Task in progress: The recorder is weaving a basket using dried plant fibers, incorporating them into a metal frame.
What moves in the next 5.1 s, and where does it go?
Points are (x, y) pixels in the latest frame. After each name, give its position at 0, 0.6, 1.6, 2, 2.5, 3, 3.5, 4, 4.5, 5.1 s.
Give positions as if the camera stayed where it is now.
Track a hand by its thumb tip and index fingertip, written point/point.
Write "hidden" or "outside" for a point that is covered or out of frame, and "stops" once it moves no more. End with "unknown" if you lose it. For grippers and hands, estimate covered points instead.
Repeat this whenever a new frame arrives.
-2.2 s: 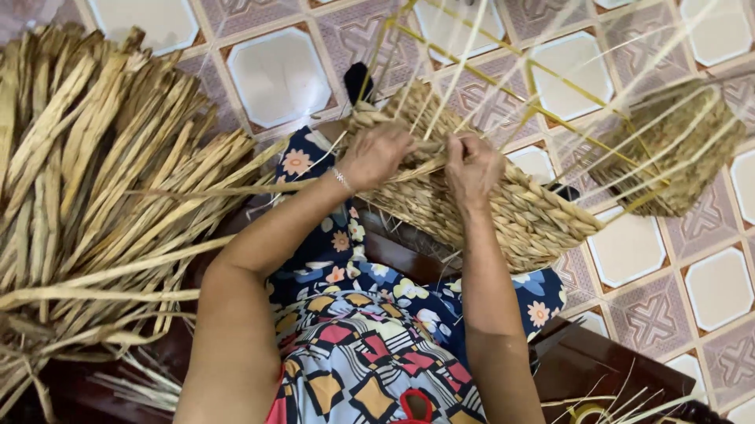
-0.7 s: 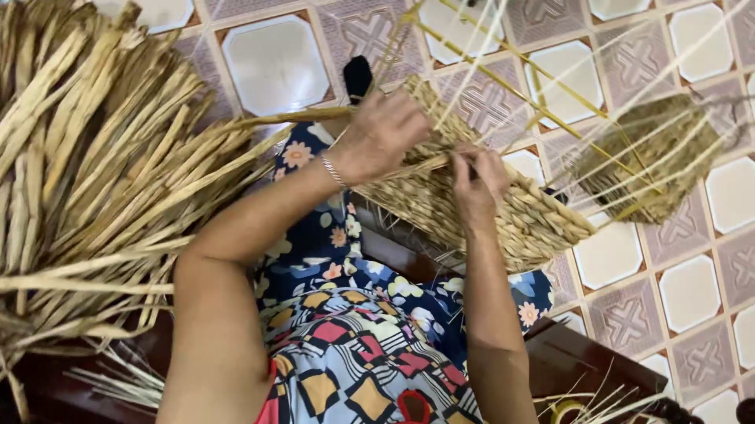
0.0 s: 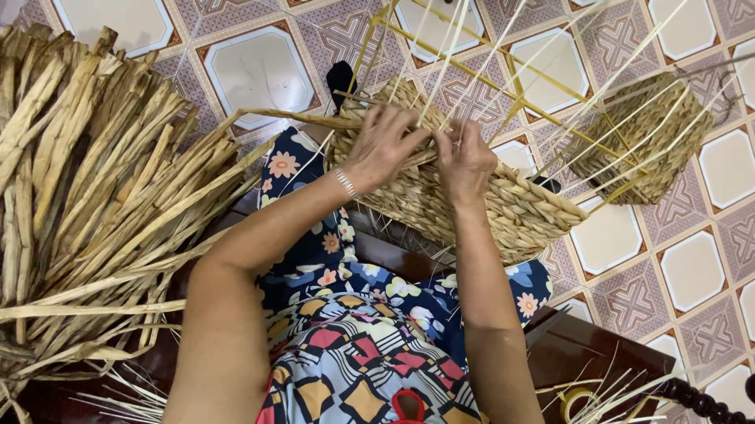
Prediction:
dried tan fiber strand: (289, 115) (262, 42) (300, 137) (297, 91) (234, 88) (289, 148) (272, 124) (281, 121) (289, 126) (325, 157)
dried tan fiber strand: (329, 151) (289, 132) (365, 202) (370, 200) (358, 208) (368, 195) (272, 161) (283, 85) (383, 53) (314, 98)
left hand: (411, 143)/(423, 136) (399, 109)/(399, 107) (424, 136)/(429, 106) (405, 99)/(411, 82) (404, 125)/(402, 82) (386, 144)/(380, 127) (374, 142)/(380, 142) (401, 130)/(404, 120) (400, 126)/(415, 114) (382, 129)/(392, 133)
right hand: (439, 129)/(450, 126) (424, 149)/(426, 134) (428, 141)/(425, 145) (427, 141)/(433, 141) (419, 143)/(419, 142) (429, 125)/(446, 116) (426, 136)/(419, 130) (423, 146)/(420, 132) (429, 147)/(428, 138) (424, 152)/(426, 134)

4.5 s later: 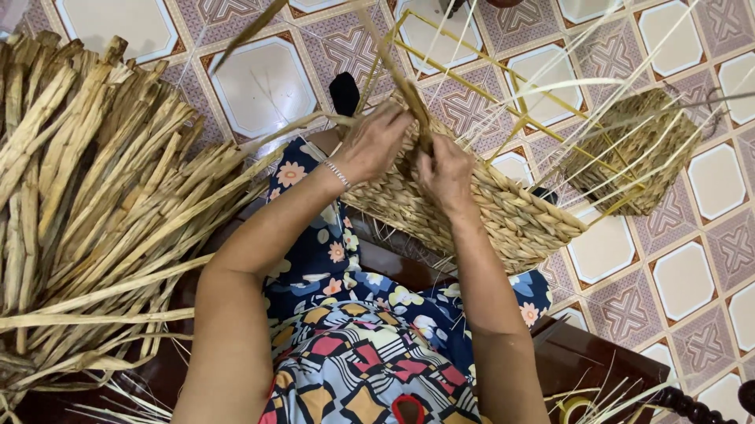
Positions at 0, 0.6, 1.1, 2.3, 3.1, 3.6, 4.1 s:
dried tan fiber strand: (289, 127) (324, 159) (310, 138) (307, 133) (446, 206) (356, 153) (346, 164)
dried tan fiber strand: (383, 53) (316, 96) (321, 93) (278, 120) (278, 120) (278, 120) (277, 135)
left hand: (398, 128)/(412, 115) (380, 131)/(390, 135) (408, 140)/(405, 124) (385, 108)/(382, 97) (396, 99)/(396, 98) (376, 151)/(377, 146) (357, 124)/(348, 118)
right hand: (426, 149)/(425, 140) (421, 153)/(423, 135) (423, 133)/(417, 144) (401, 141)/(401, 123) (412, 135)/(409, 130) (397, 136)/(394, 135) (400, 121)/(411, 120)

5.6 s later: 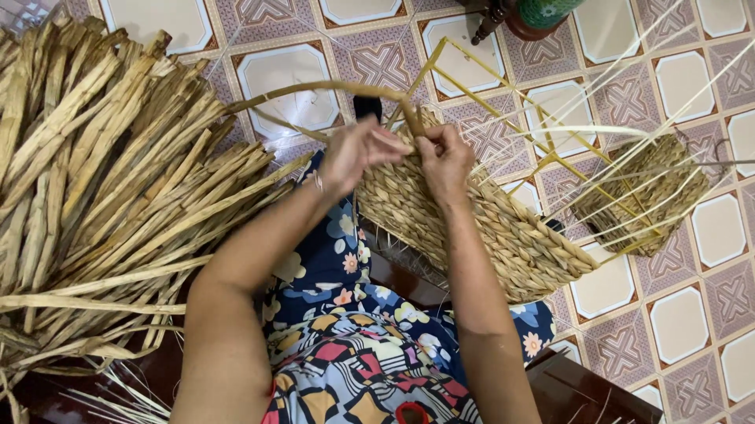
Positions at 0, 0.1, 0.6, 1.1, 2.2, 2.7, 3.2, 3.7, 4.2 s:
partly woven basket on yellow metal frame: (486, 210) (484, 209) (483, 209) (482, 208) (480, 210) (480, 212) (483, 212) (479, 202) (459, 189)
dried tan fiber strand: (319, 86) (317, 93) (309, 90) (302, 92) (296, 121) (286, 78) (446, 58) (434, 68) (436, 68)
dried tan fiber strand: (307, 132) (299, 130) (293, 132) (297, 134) (289, 134) (284, 140) stops
left hand: (371, 117)/(387, 135) (379, 128)/(396, 141) (396, 144)/(394, 131) (377, 103)/(365, 73) (372, 142)/(365, 133) (371, 116)/(351, 90) (396, 113)/(407, 92) (385, 102)/(384, 102) (341, 69)/(336, 80)
right hand: (420, 137)/(423, 137) (418, 135)/(417, 142) (408, 138)/(407, 137) (412, 136)/(410, 142) (421, 133)/(425, 122) (398, 137)/(398, 128) (403, 124)/(403, 118) (402, 125)/(397, 109) (500, 193)/(496, 182)

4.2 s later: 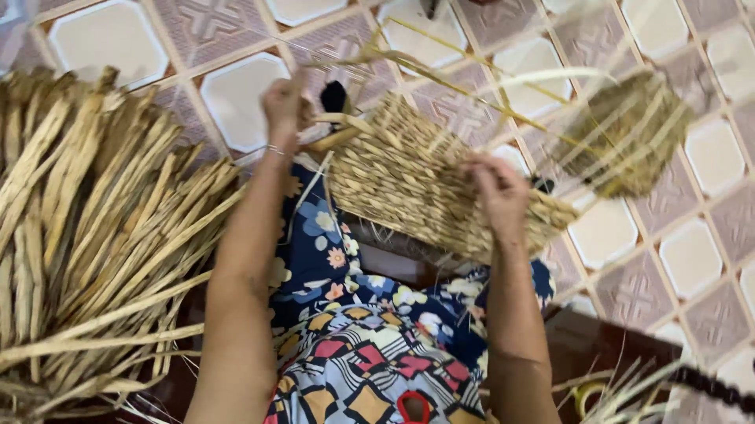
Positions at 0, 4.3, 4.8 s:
right hand: (477, 167)/(471, 156) (528, 416)/(529, 417) (539, 403)/(539, 403)

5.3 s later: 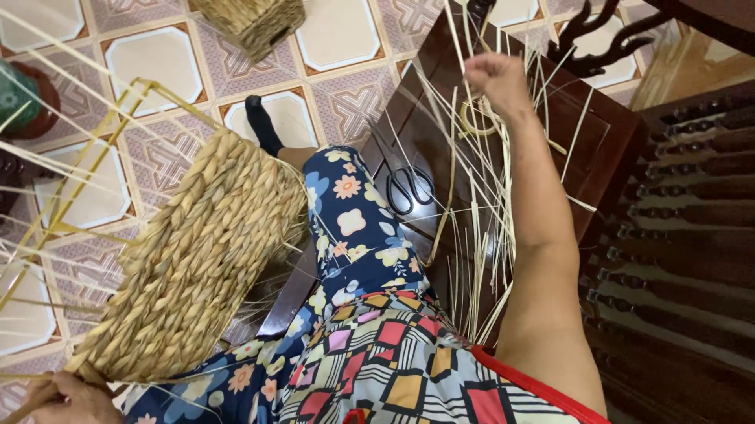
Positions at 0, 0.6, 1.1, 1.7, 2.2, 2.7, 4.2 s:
partly woven basket on yellow metal frame: (177, 245) (171, 240) (178, 242) (190, 227) (180, 219) (152, 210) (168, 185)
dried tan fiber strand: hidden hidden hidden (12, 406) (33, 367) (56, 325) hidden
thin white strip: (466, 82) (478, 105) (479, 78) (326, 92) (129, 265) (123, 355) (169, 293)
left hand: (67, 380)/(68, 380) (31, 370)/(23, 367) (57, 383)/(52, 379) (77, 348)/(80, 346) (113, 293)/(108, 281) (69, 367)/(59, 355) (103, 277)/(80, 279)
right hand: (468, 75)/(466, 67) (472, 129)/(471, 125) (480, 85)/(473, 81) outside outside (117, 315)/(98, 318) (79, 292)/(73, 282)

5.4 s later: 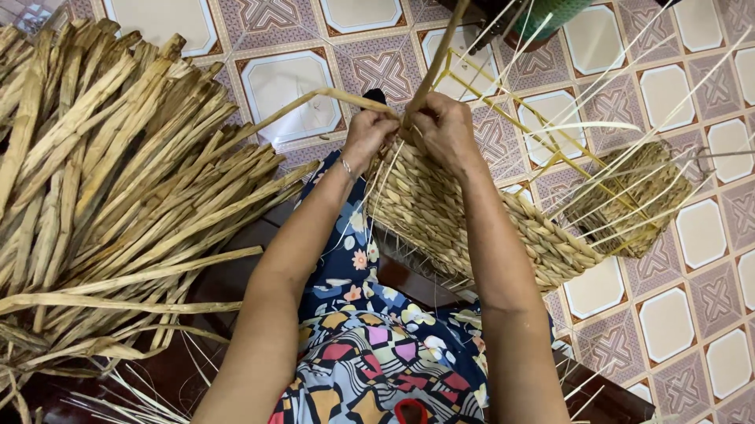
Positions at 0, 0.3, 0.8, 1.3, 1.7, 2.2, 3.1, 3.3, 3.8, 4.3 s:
dried tan fiber strand: (434, 65) (371, 64) (342, 94) (378, 89) (384, 56) (335, 66) (446, 71) (433, 61) (433, 84) (430, 83)
dried tan fiber strand: (313, 94) (321, 99) (389, 103) (409, 88) (420, 101) (436, 118) (448, 192) (438, 189) stops
thin white strip: (395, 153) (401, 143) (409, 117) (410, 122) (383, 175) (412, 117) (389, 169) (388, 165) (400, 154) (394, 159)
left hand: (396, 121)/(398, 122) (404, 120)/(400, 114) (416, 122)/(418, 128) (404, 143)/(408, 123) (407, 149)/(403, 133) (406, 140)/(408, 128) (416, 126)/(416, 122) (413, 123)/(417, 118) (415, 123)/(411, 105) (421, 137)/(419, 132)
right hand: (413, 115)/(408, 112) (441, 114)/(431, 112) (434, 124)/(427, 109) (430, 113)/(430, 107) (413, 133)/(422, 113) (405, 162)/(402, 166) (474, 268)/(473, 252) (466, 249)/(473, 247) (428, 139)/(426, 135) (447, 144)/(466, 147)

